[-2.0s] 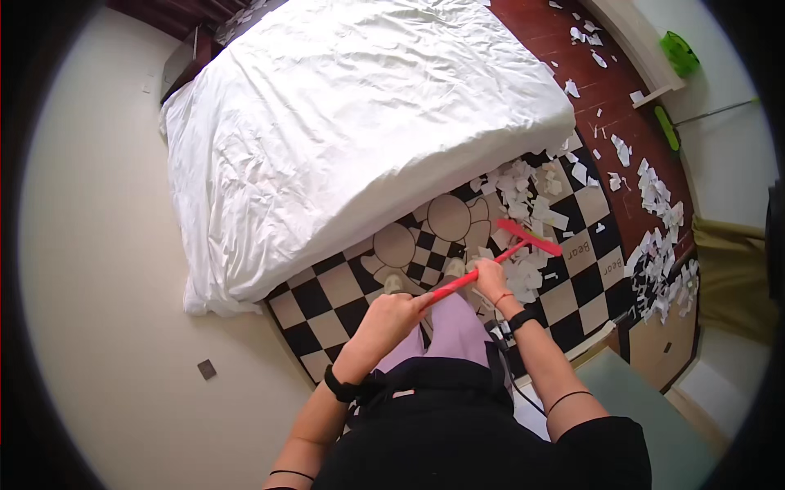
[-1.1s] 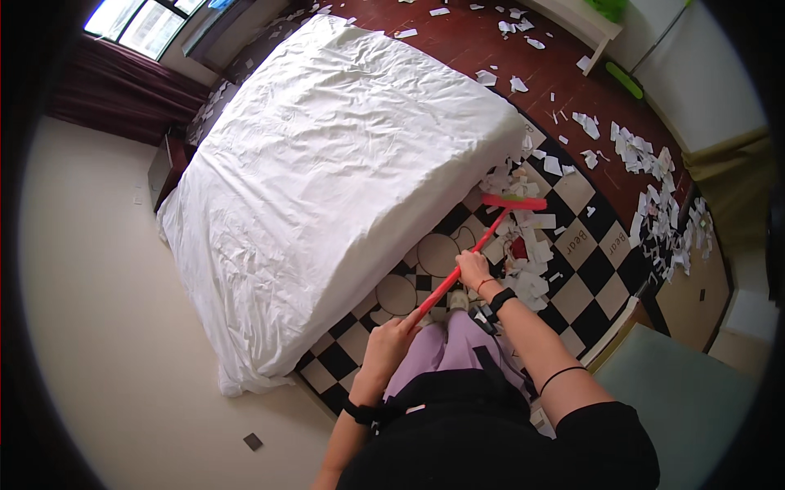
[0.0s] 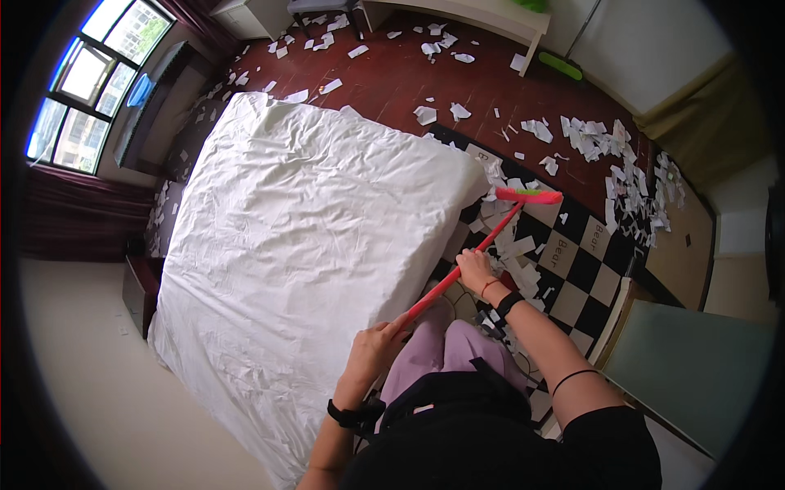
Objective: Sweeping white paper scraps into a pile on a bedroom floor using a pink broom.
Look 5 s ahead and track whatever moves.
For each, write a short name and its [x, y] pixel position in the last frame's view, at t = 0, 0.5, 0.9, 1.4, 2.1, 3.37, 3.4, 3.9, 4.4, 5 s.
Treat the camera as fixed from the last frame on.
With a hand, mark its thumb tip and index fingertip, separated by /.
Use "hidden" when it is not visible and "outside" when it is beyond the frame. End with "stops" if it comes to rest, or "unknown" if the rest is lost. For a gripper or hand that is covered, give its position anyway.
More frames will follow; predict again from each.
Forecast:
pink broom: [487, 240] [473, 254] [513, 231] [511, 253] [525, 251] [522, 329] [525, 328] [610, 259] [520, 335] [586, 295]
pile of white paper scraps: [509, 245] [513, 246] [534, 232] [549, 261] [566, 271] [608, 291] [608, 291] [631, 262] [622, 275] [626, 295]
left hand: [406, 334]/[407, 314] [411, 326]/[416, 304] [425, 307]/[439, 277] [446, 317]/[456, 293] [474, 309]/[484, 288] [558, 310]/[555, 304] [559, 310]/[557, 303] [616, 280]/[621, 263] [560, 320]/[550, 314] [609, 317]/[607, 310]
right hand: [459, 273]/[462, 266] [446, 280]/[452, 280] [476, 259]/[482, 260] [475, 280]/[479, 278] [483, 277]/[488, 274] [485, 318]/[491, 323] [490, 317]/[495, 322] [567, 236]/[563, 250] [486, 321]/[491, 331] [550, 270]/[550, 273]

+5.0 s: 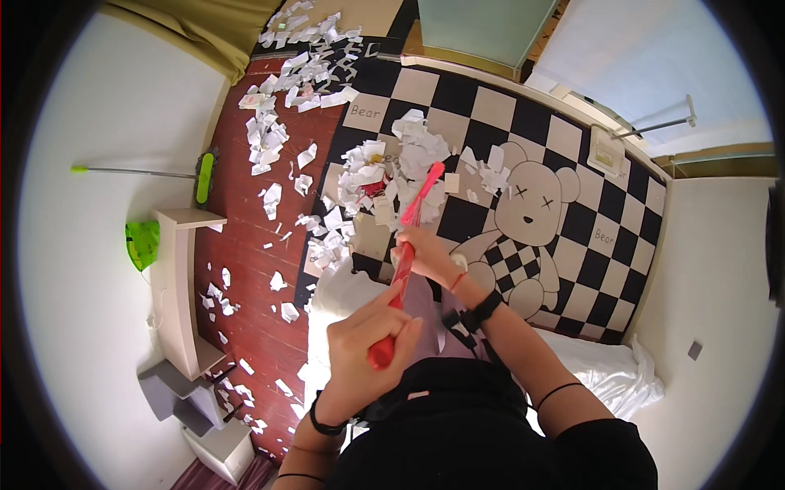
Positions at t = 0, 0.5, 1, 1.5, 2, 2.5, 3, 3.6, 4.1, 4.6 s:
pink broom: [408, 245] [459, 265] [408, 253] [410, 263] [316, 222] [360, 239] [427, 208] [506, 195] [485, 176] [478, 176]
pile of white paper scraps: [397, 175] [389, 175] [379, 175] [342, 180] [363, 164] [391, 160] [391, 160] [391, 160] [409, 148] [402, 97]
left hand: [412, 319]/[402, 334] [437, 301]/[432, 310] [363, 301]/[362, 312] [372, 266]/[371, 270] [283, 275]/[267, 295] [326, 252]/[314, 270] [405, 246]/[391, 270] [507, 189]/[504, 205] [515, 189]/[507, 206] [475, 164]/[468, 177]
right hand: [395, 254]/[400, 250] [452, 269]/[459, 267] [406, 257]/[411, 253] [411, 270]/[416, 268] [325, 233]/[331, 227] [361, 243]/[369, 241] [418, 222]/[419, 214] [482, 199]/[490, 205] [445, 193]/[458, 195] [459, 190]/[466, 192]

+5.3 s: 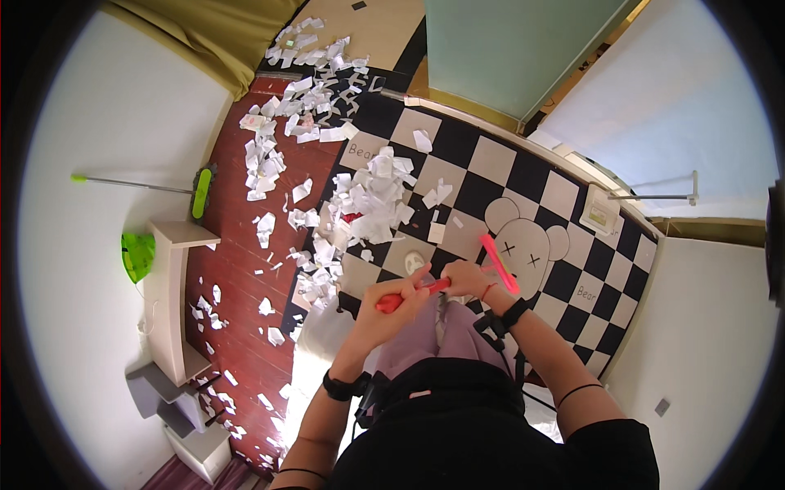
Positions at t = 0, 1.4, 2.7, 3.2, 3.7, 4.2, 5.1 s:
pink broom: [444, 283] [376, 286] [402, 233] [340, 222] [352, 198] [390, 154] [331, 177]
pile of white paper scraps: [370, 198] [344, 210] [319, 190] [299, 187] [317, 160] [326, 103] [314, 91]
left hand: [422, 292]/[409, 310] [358, 343]/[355, 371] [379, 256]/[376, 267] [334, 265]/[321, 281] [333, 221]/[326, 235] [358, 156]/[350, 176] [276, 162]/[286, 183]
right hand: [443, 291]/[447, 285] [379, 291]/[383, 288] [401, 237]/[410, 236] [342, 235]/[356, 230] [348, 212]/[359, 213] [385, 181]/[396, 180] [335, 213]/[338, 206]

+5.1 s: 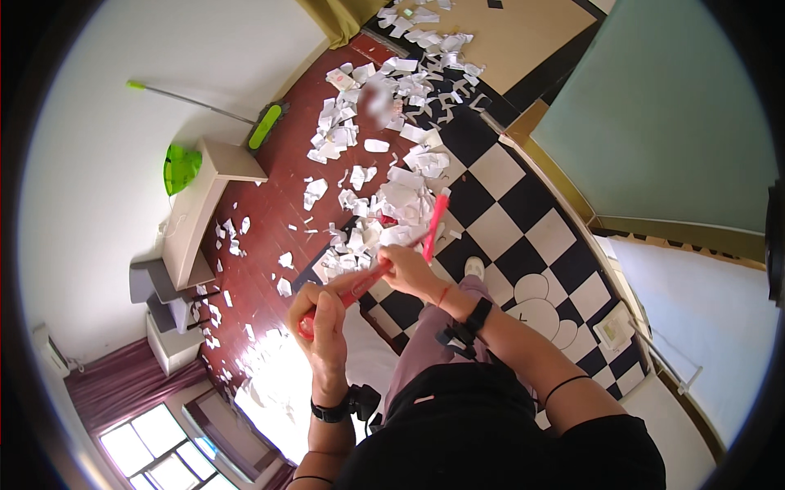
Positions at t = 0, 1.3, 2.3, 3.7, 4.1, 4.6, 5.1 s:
pink broom: [386, 265] [335, 306] [308, 303] [385, 317] [420, 412] [428, 365] [439, 412]
pile of white paper scraps: [399, 208] [250, 274] [224, 307] [291, 342] [308, 383] [343, 357] [340, 366]
left hand: [334, 292]/[339, 314] [338, 390]/[331, 394] [330, 394]/[324, 397] [413, 400]/[417, 409] [459, 479]/[456, 486] [476, 446]/[467, 440] [488, 463]/[472, 464]
right hand: [379, 270]/[384, 264] [358, 300]/[365, 298] [341, 296]/[346, 292] [406, 299]/[408, 293] [458, 396]/[459, 389] [456, 349]/[454, 343] [468, 408]/[467, 402]

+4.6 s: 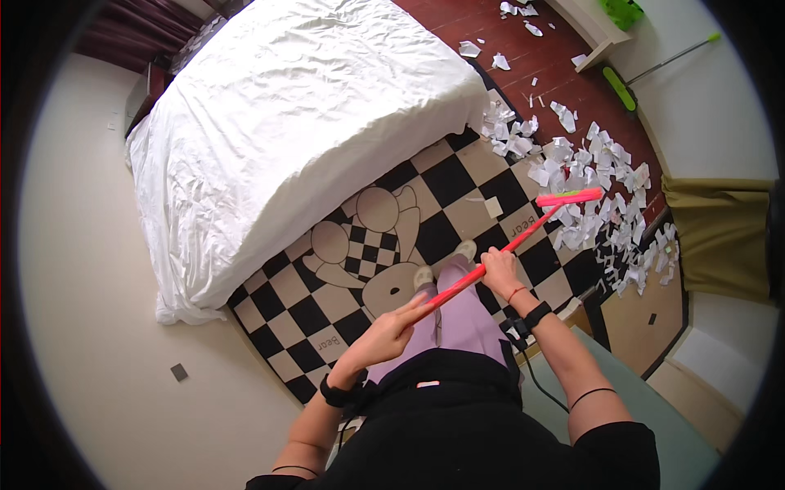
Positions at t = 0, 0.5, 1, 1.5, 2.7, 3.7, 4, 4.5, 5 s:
pink broom: [503, 252] [421, 255] [547, 241] [479, 263] [553, 238] [522, 233] [549, 225] [551, 231] [542, 236]
pile of white paper scraps: [583, 190] [586, 189] [602, 184] [619, 187] [619, 194] [637, 187] [622, 189] [606, 193] [593, 190]
left hand: [421, 330]/[427, 316] [379, 347]/[369, 323] [483, 303]/[487, 279] [460, 345]/[453, 321] [506, 313]/[508, 290] [518, 327]/[518, 298] [526, 291]/[531, 270] [550, 310]/[550, 286] [517, 290]/[521, 276]
right hand: [476, 267]/[483, 265] [397, 281]/[405, 279] [514, 257]/[523, 257] [453, 294]/[457, 291] [517, 257]/[524, 256] [488, 257]/[497, 256] [517, 241]/[524, 240] [522, 247]/[531, 244] [526, 244]/[530, 241]

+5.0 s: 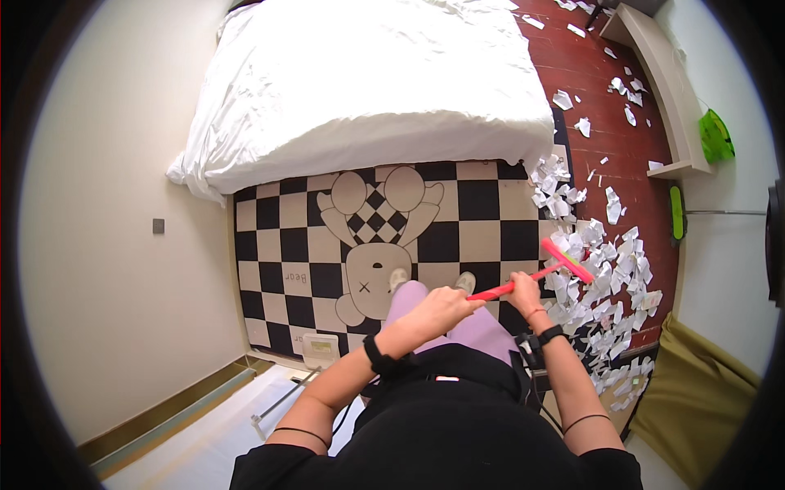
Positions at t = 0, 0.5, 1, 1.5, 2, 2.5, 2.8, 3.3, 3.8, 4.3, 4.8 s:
pink broom: [521, 283] [333, 268] [323, 260] [402, 257] [363, 218] [488, 207] [418, 208] [552, 226] [512, 189] [544, 174] [620, 177]
pile of white paper scraps: [597, 279] [594, 276] [594, 276] [594, 276] [594, 276] [594, 276] [594, 276] [601, 270] [606, 265] [606, 265] [617, 262]
left hand: [468, 310]/[478, 301] [265, 283]/[266, 290] [339, 312]/[332, 311] [377, 342]/[364, 337] [417, 267]/[418, 262] [514, 281]/[505, 276] [520, 261]/[502, 259] [575, 278]/[559, 271] [564, 286]/[564, 279] [600, 244]/[601, 240] [659, 227]/[660, 220]
right hand: [507, 286]/[512, 284] [331, 273]/[352, 276] [335, 269]/[346, 266] [417, 258]/[429, 265] [362, 227]/[368, 225] [484, 221]/[488, 222] [413, 227]/[415, 223] [533, 240]/[540, 244] [497, 197]/[496, 200] [524, 199]/[527, 202] [594, 192]/[596, 197]

